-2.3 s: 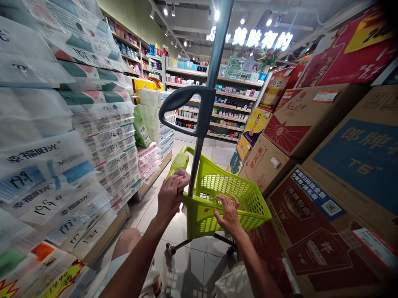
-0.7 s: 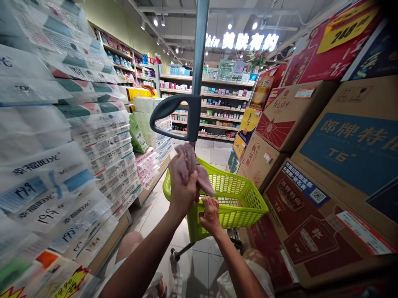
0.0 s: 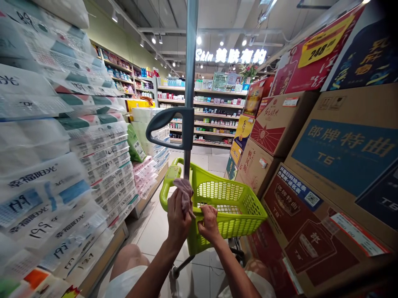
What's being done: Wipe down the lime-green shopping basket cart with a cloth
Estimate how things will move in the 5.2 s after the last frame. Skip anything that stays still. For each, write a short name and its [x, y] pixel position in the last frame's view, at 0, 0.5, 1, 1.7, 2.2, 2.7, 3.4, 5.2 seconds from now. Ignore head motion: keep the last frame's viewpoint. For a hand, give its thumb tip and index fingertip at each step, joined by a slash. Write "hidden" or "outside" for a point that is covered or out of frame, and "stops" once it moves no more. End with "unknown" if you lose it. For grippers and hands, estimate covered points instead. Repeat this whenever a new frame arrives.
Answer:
pink cloth: [184, 194] [168, 198] [173, 208] [165, 198] [173, 205] [173, 205] [163, 214] [160, 201]
left hand: [183, 204]/[182, 188] [164, 213]/[171, 198] [171, 219]/[170, 206] [165, 209]/[170, 197] [185, 215]/[178, 210] [177, 215]/[183, 207] [167, 207]/[168, 210] [168, 208]/[168, 204]
right hand: [202, 223]/[199, 212] [204, 227]/[201, 217] [204, 226]/[201, 216] [202, 222]/[200, 213] [202, 221]/[200, 212] [203, 222]/[200, 214] [202, 221]/[200, 213] [207, 226]/[203, 219]

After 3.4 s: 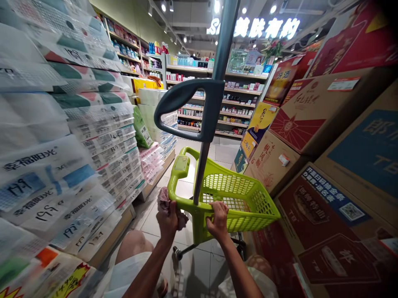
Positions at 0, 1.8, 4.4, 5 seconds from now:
lime-green shopping basket cart: [226, 197] [225, 200] [218, 194] [218, 193]
pink cloth: [169, 207] [167, 194] [184, 215] [192, 215]
left hand: [174, 200]/[175, 203] [175, 203]/[174, 197] [179, 202]/[184, 202] [189, 203]/[186, 199]
right hand: [211, 218]/[209, 210] [215, 223]/[212, 216] [231, 234]/[223, 228] [239, 235]/[229, 230]

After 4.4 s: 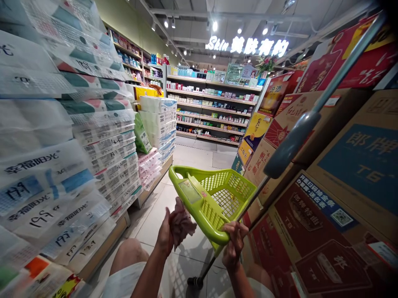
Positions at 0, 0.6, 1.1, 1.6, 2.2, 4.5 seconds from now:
lime-green shopping basket cart: [216, 200] [216, 199] [217, 200] [219, 199] [220, 196] [225, 199]
pink cloth: [182, 222] [190, 222] [189, 217] [170, 195] [201, 197] hidden
left hand: [178, 209]/[183, 209] [188, 209]/[185, 205] [191, 208]/[187, 200] [177, 198]/[173, 198] [197, 209]/[204, 195] unknown
right hand: [230, 241]/[222, 235] [238, 242]/[228, 237] [241, 244]/[230, 239] [244, 242]/[233, 239] [241, 232]/[230, 229] [247, 223]/[246, 225]

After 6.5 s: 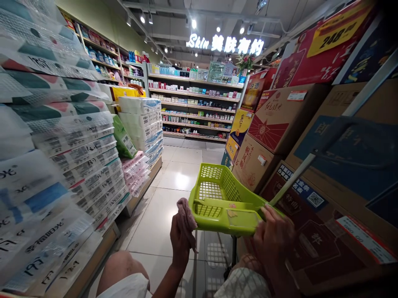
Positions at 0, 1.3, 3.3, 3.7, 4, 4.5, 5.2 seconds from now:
lime-green shopping basket cart: [221, 200] [222, 197] [212, 211] [206, 215] [201, 213] [203, 211] [194, 205]
pink cloth: hidden [208, 216] [192, 227] [185, 205] [203, 229] [207, 218] [214, 215]
right hand: [259, 223]/[254, 212] [225, 225]/[220, 225] [251, 264]/[244, 272] [259, 260]/[253, 271] [260, 259]/[253, 268] [264, 245]/[259, 255] [261, 229]/[251, 231]

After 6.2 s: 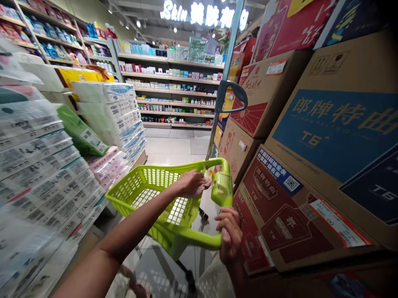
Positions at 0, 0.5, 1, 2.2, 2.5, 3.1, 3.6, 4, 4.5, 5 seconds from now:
lime-green shopping basket cart: [168, 205] [160, 209] [161, 216] [167, 207] [167, 205] stops
pink cloth: [203, 182] [190, 218] hidden [170, 243] [167, 233] [155, 217] [156, 225] [149, 215] [148, 223] [153, 225]
left hand: [204, 181]/[202, 181] [185, 230]/[188, 220] unknown
right hand: [226, 229]/[219, 235] [223, 226]/[216, 233] [230, 229]/[223, 235] [230, 226]/[222, 233] [230, 227]/[223, 234] [230, 230]/[223, 236] [230, 232]/[224, 238] [231, 232]/[225, 239] [231, 223]/[226, 229] [176, 217]/[178, 220]

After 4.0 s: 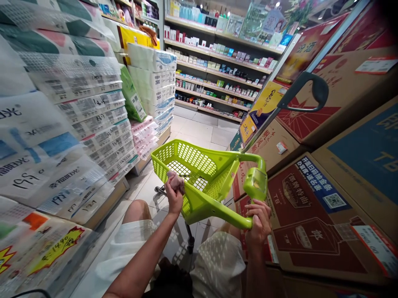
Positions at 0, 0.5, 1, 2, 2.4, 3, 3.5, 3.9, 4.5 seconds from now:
lime-green shopping basket cart: [198, 177] [198, 175] [196, 176] [198, 177] [197, 177] [198, 178] [204, 178] [205, 182] [206, 184]
pink cloth: [176, 181] [173, 188] [176, 190] [161, 178] [159, 175] [151, 165] [195, 174] [227, 192] [241, 198]
left hand: [178, 188]/[173, 180] [173, 187]/[169, 180] [178, 187]/[173, 183] [166, 182]/[161, 177] [162, 184]/[161, 175] [161, 178]/[167, 168] [192, 190]/[200, 180] [220, 202]/[234, 191] [226, 211]/[242, 203]
right hand: [256, 218]/[247, 221] [258, 211]/[251, 214] [203, 190]/[204, 193] [197, 195]/[194, 185] [201, 198]/[198, 188] [203, 198]/[199, 187] [233, 202]/[228, 190] [261, 204]/[255, 187] [264, 210]/[257, 192]

